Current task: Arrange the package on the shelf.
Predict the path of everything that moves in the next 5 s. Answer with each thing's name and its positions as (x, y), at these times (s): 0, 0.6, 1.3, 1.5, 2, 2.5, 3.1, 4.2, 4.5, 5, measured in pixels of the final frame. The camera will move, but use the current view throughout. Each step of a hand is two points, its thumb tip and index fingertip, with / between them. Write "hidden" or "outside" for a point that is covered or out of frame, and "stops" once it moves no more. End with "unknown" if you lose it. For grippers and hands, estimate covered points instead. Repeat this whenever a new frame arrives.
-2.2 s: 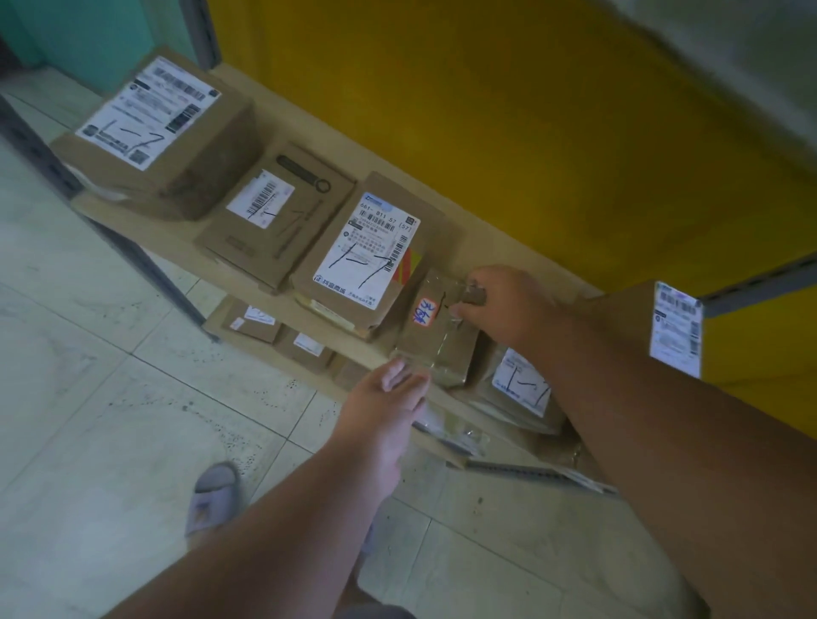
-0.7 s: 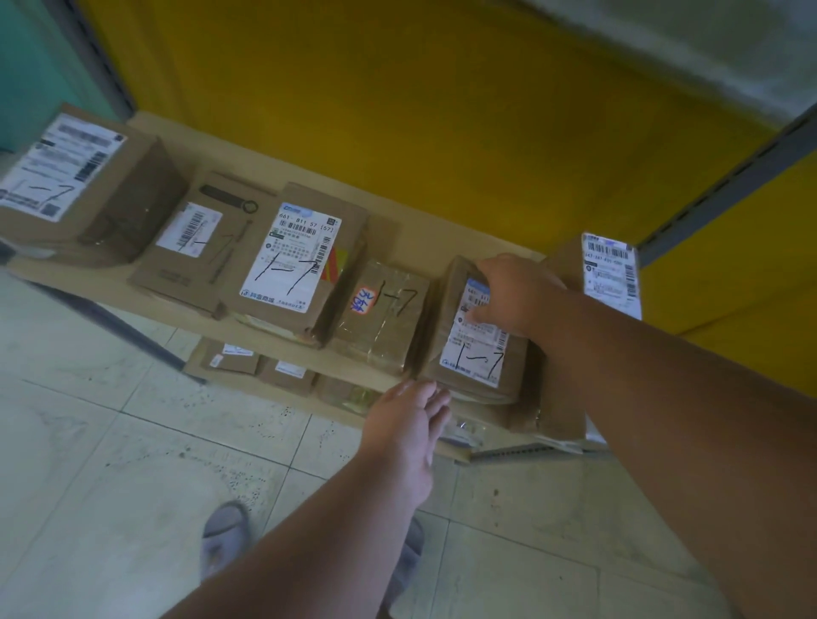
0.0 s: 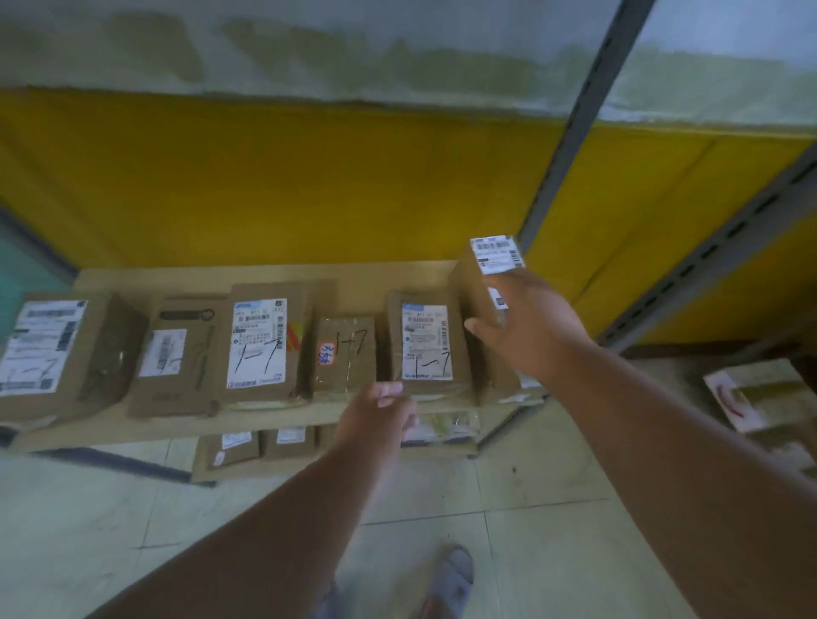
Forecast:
flat brown box with small sticker: (232, 447) (232, 447) (232, 447) (232, 447) (232, 447) (232, 447) (232, 447) (234, 429) stops
left hand: (409, 403)/(404, 388) (471, 301)/(464, 291) (500, 282)/(498, 246) (500, 279)/(500, 243) (493, 321)/(490, 281) (366, 482)/(354, 434) (43, 587)/(42, 546) (223, 472)/(216, 466) (217, 471)/(218, 465) (211, 477)/(215, 468)
right hand: (468, 318)/(485, 279) (537, 382)/(568, 354) (511, 373)/(549, 362) (511, 373)/(550, 360) (541, 380)/(582, 359) (399, 445)/(432, 387) outside/(46, 488) (234, 419)/(237, 396) (236, 426)/(238, 400) (234, 429)/(236, 401)

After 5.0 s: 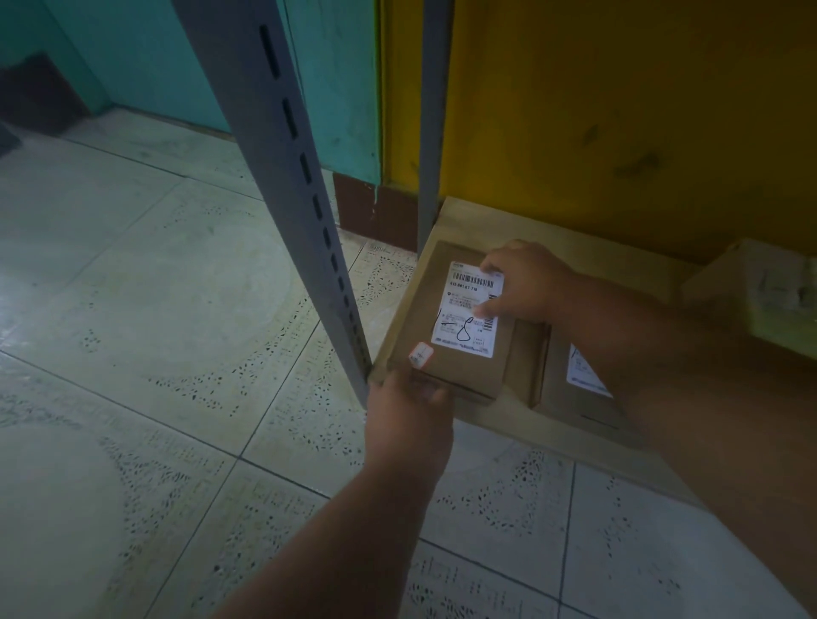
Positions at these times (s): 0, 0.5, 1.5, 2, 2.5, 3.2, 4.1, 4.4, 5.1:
flat brown box with small sticker: (462, 322) (458, 319) (461, 300) (461, 300) (461, 300) (461, 300) (461, 300) (461, 300) hidden
flat brown box with white label: (585, 380) (585, 380) (601, 353) (600, 364) (608, 365) (675, 366) (675, 366) (675, 366) hidden
brown carton with yellow tape: (763, 291) (763, 291) (763, 291) (763, 291) (763, 291) outside outside outside outside
left hand: (445, 395)/(444, 378) (469, 404)/(451, 371) (567, 374)/(590, 318) (561, 386)/(575, 331) (587, 389)/(592, 328) (782, 457)/(737, 407) (746, 423)/(724, 426) (759, 408)/(733, 383) outside
right hand: (472, 318)/(482, 269) (496, 320)/(507, 277) (614, 428)/(627, 390) (618, 444)/(623, 410) (662, 448)/(666, 404) outside outside outside outside

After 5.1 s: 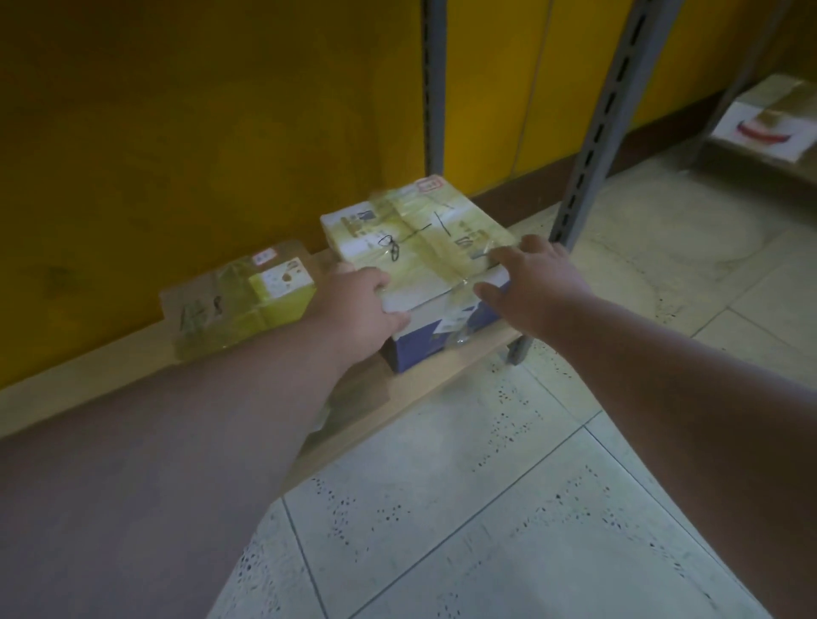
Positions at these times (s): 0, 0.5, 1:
left hand: (409, 309)/(385, 272) (413, 324)/(390, 285) (416, 325)/(392, 286)

